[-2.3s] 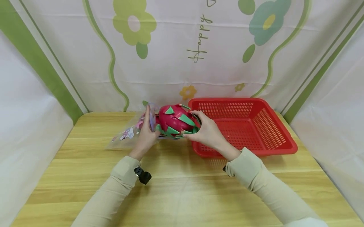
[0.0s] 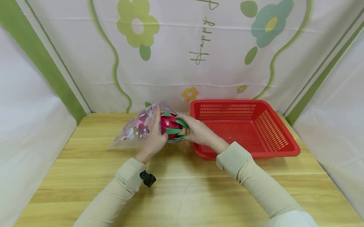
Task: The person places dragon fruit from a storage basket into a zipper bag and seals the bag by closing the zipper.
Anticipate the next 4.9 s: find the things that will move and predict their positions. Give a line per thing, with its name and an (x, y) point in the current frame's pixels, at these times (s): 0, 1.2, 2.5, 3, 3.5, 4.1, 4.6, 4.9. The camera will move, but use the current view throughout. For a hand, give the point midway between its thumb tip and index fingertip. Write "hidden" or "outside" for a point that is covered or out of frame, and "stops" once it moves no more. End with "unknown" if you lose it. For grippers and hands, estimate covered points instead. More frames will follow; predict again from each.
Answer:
clear printed zipper bag: (140, 128) (142, 125) (153, 122) (155, 124) (153, 125) (154, 122) (156, 120) (154, 122)
pink and green dragon fruit: (170, 127) (163, 127) (155, 128) (148, 129) (141, 129) (143, 128) (145, 126) (141, 133)
pink and green dragon fruit: (143, 123) (141, 120) hidden hidden (162, 125) (167, 124) (169, 125) (170, 139)
left hand: (161, 119) (160, 118) (153, 110) (146, 106) (126, 105) (122, 110) (122, 109) (118, 100)
right hand: (177, 129) (177, 123) (182, 114) (177, 121) (185, 116) (185, 107) (188, 103) (187, 99)

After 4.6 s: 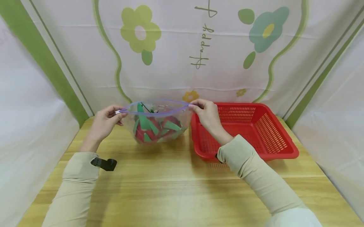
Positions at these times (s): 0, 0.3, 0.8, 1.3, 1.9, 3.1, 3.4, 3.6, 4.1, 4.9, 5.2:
clear printed zipper bag: (158, 122) (156, 125) (158, 125) (162, 125) (165, 125) (162, 128) stops
pink and green dragon fruit: (146, 128) (143, 135) (144, 132) (148, 132) (150, 132) (150, 134) stops
pink and green dragon fruit: (170, 127) (170, 141) (170, 137) (174, 137) (175, 137) (175, 139) (174, 141) stops
left hand: (124, 112) (120, 103) (123, 102) (129, 101) (137, 101) (128, 99) (130, 101) (131, 101) (131, 101) (141, 104) (143, 105)
right hand: (188, 106) (187, 102) (192, 103) (196, 101) (168, 94) (147, 107) (145, 106) (140, 104) (136, 106) (146, 108) (145, 109)

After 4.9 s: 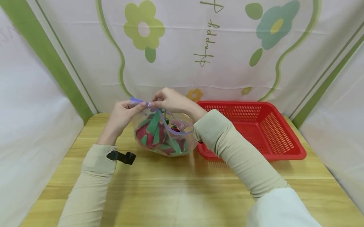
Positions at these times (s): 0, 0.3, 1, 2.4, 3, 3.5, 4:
clear printed zipper bag: (165, 130) (166, 130) (163, 126) (165, 126) (163, 126) (163, 126) (159, 124)
pink and green dragon fruit: (176, 141) (176, 141) (175, 136) (178, 135) (176, 135) (176, 135) (172, 132)
left hand: (144, 103) (147, 103) (136, 99) (145, 99) (141, 99) (139, 99) (130, 99)
right hand: (149, 107) (148, 108) (155, 104) (167, 104) (178, 104) (182, 103) (193, 100)

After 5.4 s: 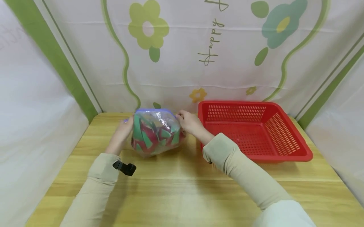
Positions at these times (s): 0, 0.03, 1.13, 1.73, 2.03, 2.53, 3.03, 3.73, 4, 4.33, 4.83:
clear printed zipper bag: (157, 132) (157, 132) (159, 137) (160, 138) (161, 140) (162, 141) (161, 140) (147, 130) (145, 129) (144, 131) (143, 132)
pink and green dragon fruit: (146, 137) (146, 138) (150, 135) (150, 133) (149, 135) (149, 134) (147, 133) (133, 126) (131, 125) stops
pink and green dragon fruit: (170, 134) (170, 134) (173, 134) (174, 132) (173, 133) (174, 132) (173, 131) (160, 120) (158, 120) (157, 121) (157, 123)
right hand: (175, 116) (174, 117) (175, 130) (173, 131) (173, 136) (174, 141) (176, 141) (164, 131) (162, 131) (161, 132) (159, 132)

